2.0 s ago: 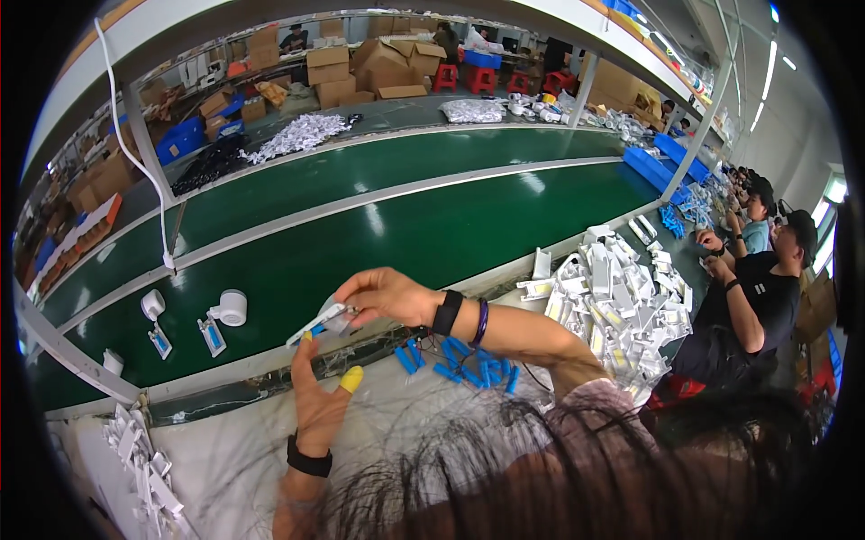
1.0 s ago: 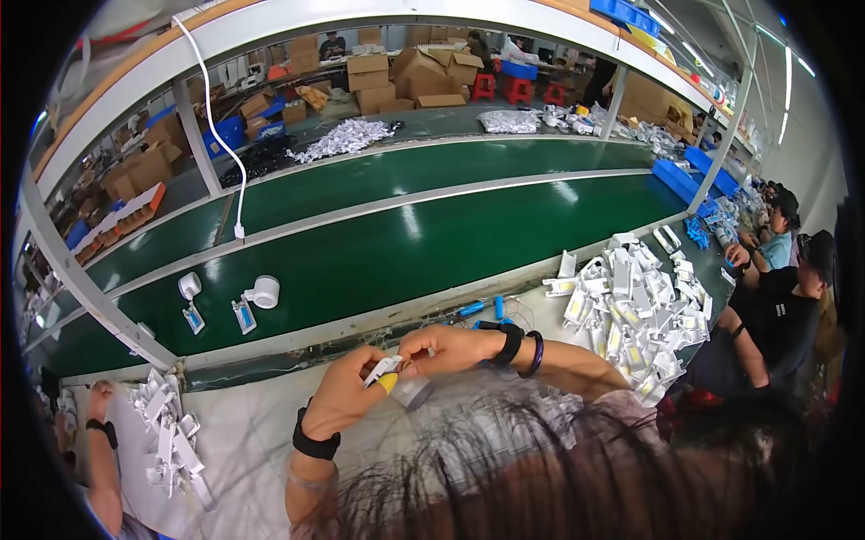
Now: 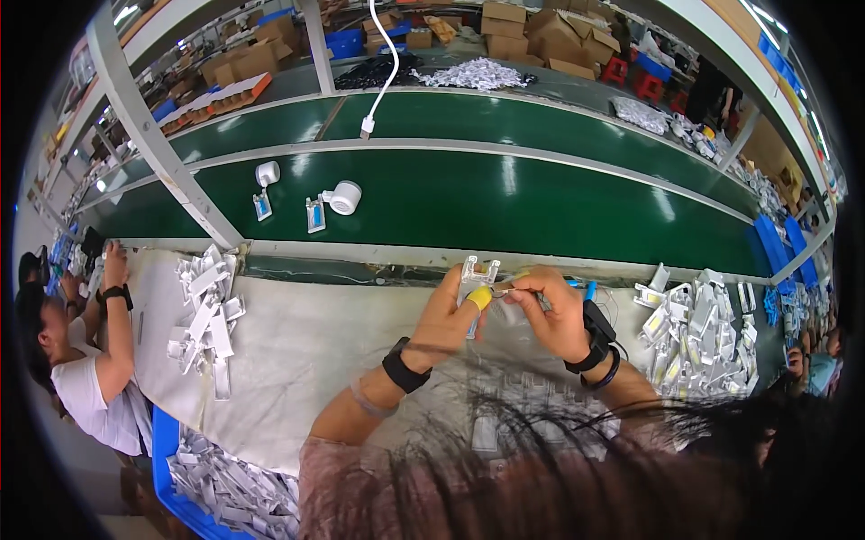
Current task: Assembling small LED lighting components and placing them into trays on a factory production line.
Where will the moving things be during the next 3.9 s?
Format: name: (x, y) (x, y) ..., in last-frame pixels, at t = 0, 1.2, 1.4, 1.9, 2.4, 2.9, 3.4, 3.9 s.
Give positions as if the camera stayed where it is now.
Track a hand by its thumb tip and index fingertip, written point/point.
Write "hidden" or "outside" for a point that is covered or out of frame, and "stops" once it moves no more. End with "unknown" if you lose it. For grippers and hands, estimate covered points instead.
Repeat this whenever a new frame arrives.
white lamp assembly with round base: (484, 288) (500, 302) (498, 300) (504, 299) (506, 297) (511, 303) (513, 306) (517, 309)
left hand: (481, 294)/(486, 273) (500, 325)/(507, 285) (502, 320)/(501, 278) (501, 318)/(502, 281) (503, 311)/(504, 285) (509, 317)/(508, 288) (517, 327)/(508, 284) (521, 333)/(513, 288)
right hand: (514, 297)/(518, 285) (511, 313)/(515, 307) (510, 312)/(514, 305) (513, 313)/(516, 305) (514, 310)/(515, 301) (513, 316)/(516, 309) (518, 321)/(521, 316) (519, 325)/(524, 318)

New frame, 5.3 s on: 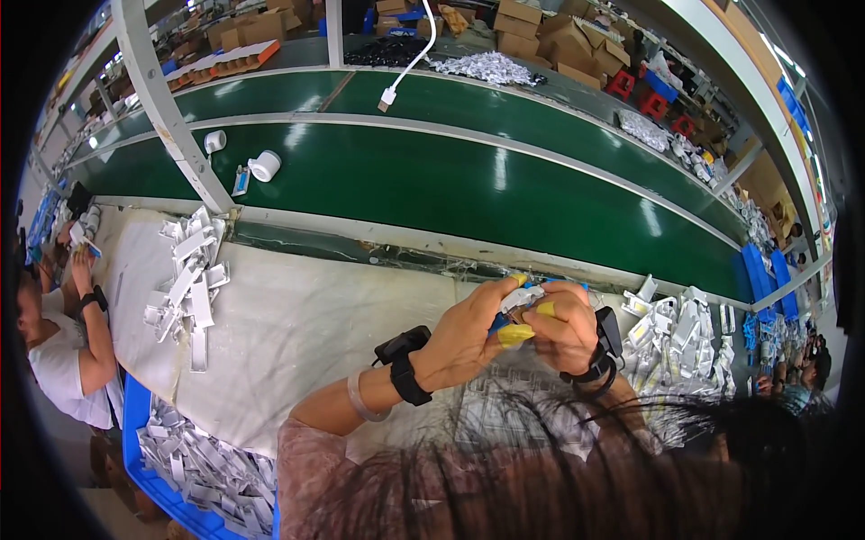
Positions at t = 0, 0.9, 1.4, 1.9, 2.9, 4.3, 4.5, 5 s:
white lamp assembly with round base: (520, 302) (518, 301) (517, 299) (501, 300) (462, 213) stops
blue battery with wires: hidden hidden hidden hidden (600, 348) (607, 422) (601, 427) (593, 428)
blue battery with wires: hidden hidden hidden hidden (526, 309) (588, 424) (581, 424) (572, 429)
left hand: (520, 333)/(516, 280) (515, 328)/(515, 281) (508, 319)/(516, 285) (490, 288)/(496, 285) (506, 315)/(515, 301) (580, 419)/(592, 408) (572, 413)/(581, 403) (564, 417)/(570, 405)
right hand: (526, 320)/(528, 315) (520, 316)/(526, 309) (519, 315)/(523, 307) (512, 292)/(516, 276) (602, 357)/(600, 346) (609, 410)/(608, 407) (603, 412)/(603, 409) (592, 414)/(595, 412)

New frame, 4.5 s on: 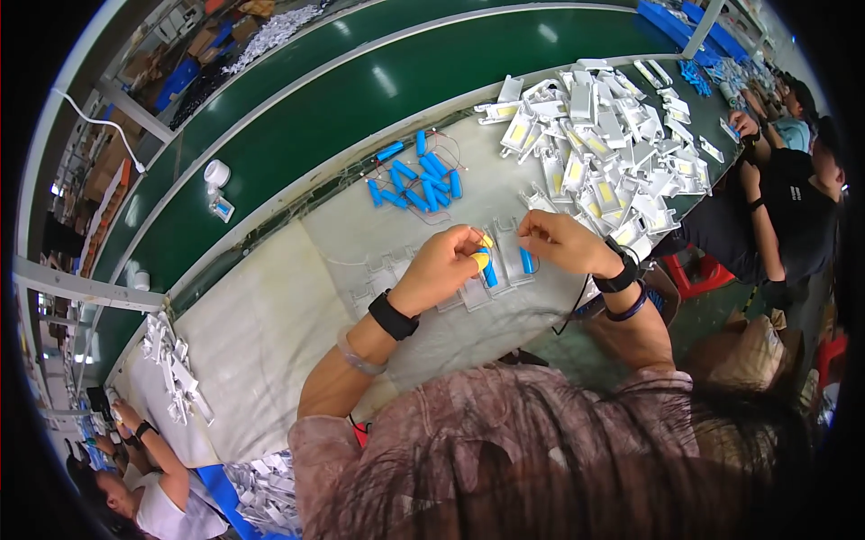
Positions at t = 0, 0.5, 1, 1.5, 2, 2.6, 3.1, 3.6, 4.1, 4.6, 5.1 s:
blue battery with wires: (527, 259) (524, 263) (518, 249) (488, 279) stops
blue battery with wires: hidden hidden hidden hidden hidden hidden hidden (398, 127) (433, 227) (464, 263) (461, 263)
blue battery with wires: hidden hidden hidden (374, 186) (341, 206) (340, 222) (321, 222) (322, 232) (322, 252) (311, 254) (331, 251)
left hand: (481, 262)/(489, 246) (490, 269)/(490, 252) (487, 270)/(490, 253) (368, 198)/(361, 189) (341, 220)/(335, 208) (326, 225)/(334, 206) (317, 229)/(312, 218) (316, 242)/(315, 230) (317, 246)/(313, 238) (299, 262)/(304, 249) (326, 264)/(323, 252)
right hand: (528, 240)/(529, 237) (519, 249)/(523, 244) (516, 256)/(520, 240) (436, 205)/(440, 198) (402, 200)/(403, 194) (388, 214)/(373, 209) (397, 161)/(373, 146) (421, 129)/(406, 123) (449, 235)/(443, 222) (471, 261)/(465, 243) (468, 265)/(464, 247)

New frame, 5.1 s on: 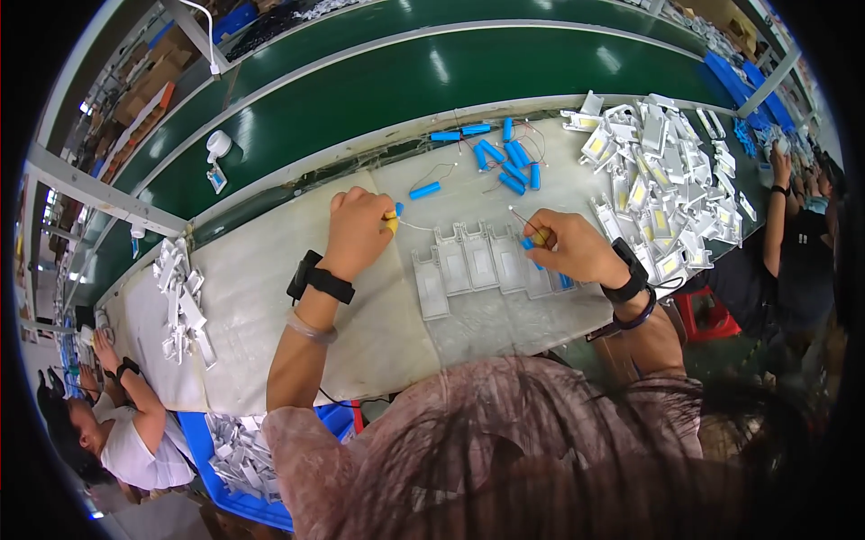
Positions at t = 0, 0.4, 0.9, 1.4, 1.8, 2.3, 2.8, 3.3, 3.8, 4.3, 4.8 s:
blue battery with wires: (532, 251) (534, 249) (537, 250) (536, 262) (539, 263) (537, 268) (534, 267) (538, 275) stops
blue battery with wires: (397, 211) (388, 209) (358, 224) (404, 233) (513, 267) (513, 276) (511, 278) (509, 268) stops
left hand: (387, 224)/(389, 210) (366, 213)/(377, 193) (330, 217)/(358, 207) (394, 244)/(405, 230) (514, 262)/(514, 247) (511, 267)/(511, 252) (508, 271)/(513, 262) (497, 238)/(505, 224) (501, 298)/(506, 219) (505, 293)/(498, 216) (507, 294)/(498, 217)
right hand: (535, 255)/(534, 237) (537, 253)/(536, 236) (540, 257)/(539, 239) (540, 267)/(540, 250) (542, 272)/(543, 254) (538, 276)/(539, 258) (535, 273)/(539, 258) (543, 259)/(546, 238) (517, 268)/(518, 251) (509, 267)/(508, 246) (511, 272)/(509, 256)

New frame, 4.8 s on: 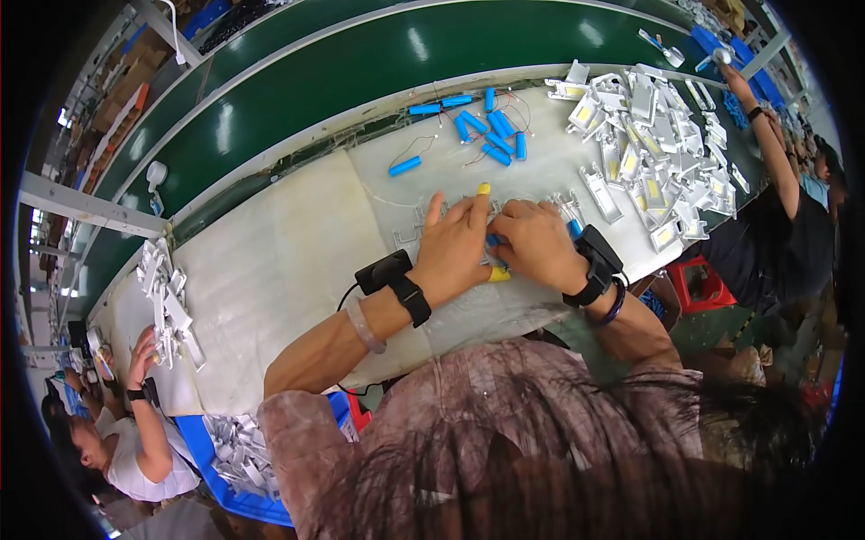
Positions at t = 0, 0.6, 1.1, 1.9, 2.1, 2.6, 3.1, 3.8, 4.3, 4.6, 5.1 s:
blue battery with wires: (496, 154) (496, 154) (474, 171) (469, 246) stops
blue battery with wires: (404, 166) (413, 165) (410, 178) (443, 261) (445, 258) stops
blue battery with wires: (424, 109) (424, 109) (424, 109) (424, 109) (424, 109) (424, 109) (433, 112) (414, 271) (419, 278) (418, 273) (415, 265)
left hand: (497, 272)/(484, 191) (396, 171)/(401, 154) (408, 196)/(403, 188) (442, 244)/(433, 233) (443, 238)/(431, 231) (445, 242)/(436, 229) (416, 127)/(426, 110) (398, 281)/(414, 270) (405, 292)/(419, 284) (405, 294)/(421, 284) (407, 286)/(421, 270)
right hand: (501, 248)/(498, 231) (513, 147)/(514, 142) (490, 187)/(486, 175) (473, 247)/(470, 226) (471, 247)/(470, 227) (479, 202)/(484, 191) (483, 171)/(490, 164) (532, 195)/(534, 191) (555, 206)/(557, 203) (560, 213)/(561, 210) (462, 313)/(440, 300)

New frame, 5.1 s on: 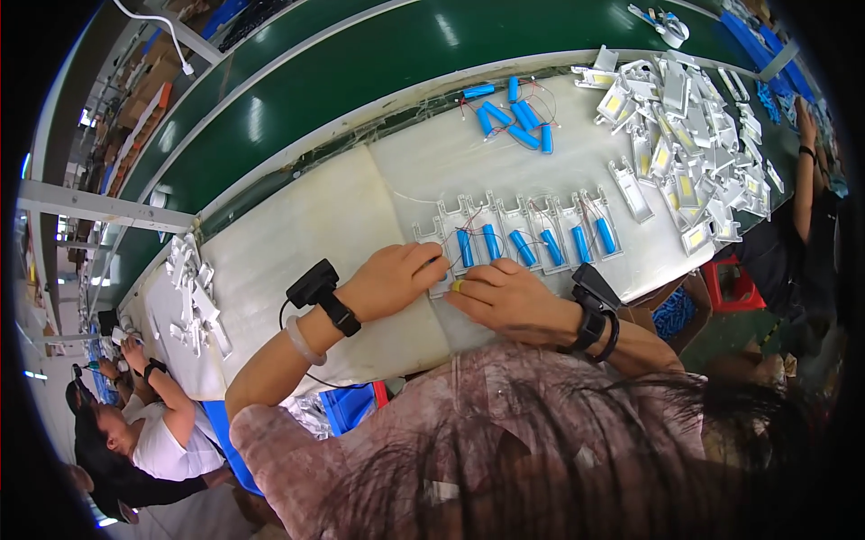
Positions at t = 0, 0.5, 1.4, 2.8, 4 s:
bunch of white plastic lamp housings: (518, 240) (518, 240) (518, 240) (530, 229) (561, 186)
left hand: (427, 282)/(441, 267) (425, 265)/(434, 242) (406, 277)/(405, 248) (486, 228)/(484, 219) (564, 196)/(572, 174)
right hand: (482, 312)/(459, 298) (481, 312)/(466, 302) (590, 250)/(590, 237) (569, 249)/(576, 205) (545, 223)/(559, 169)

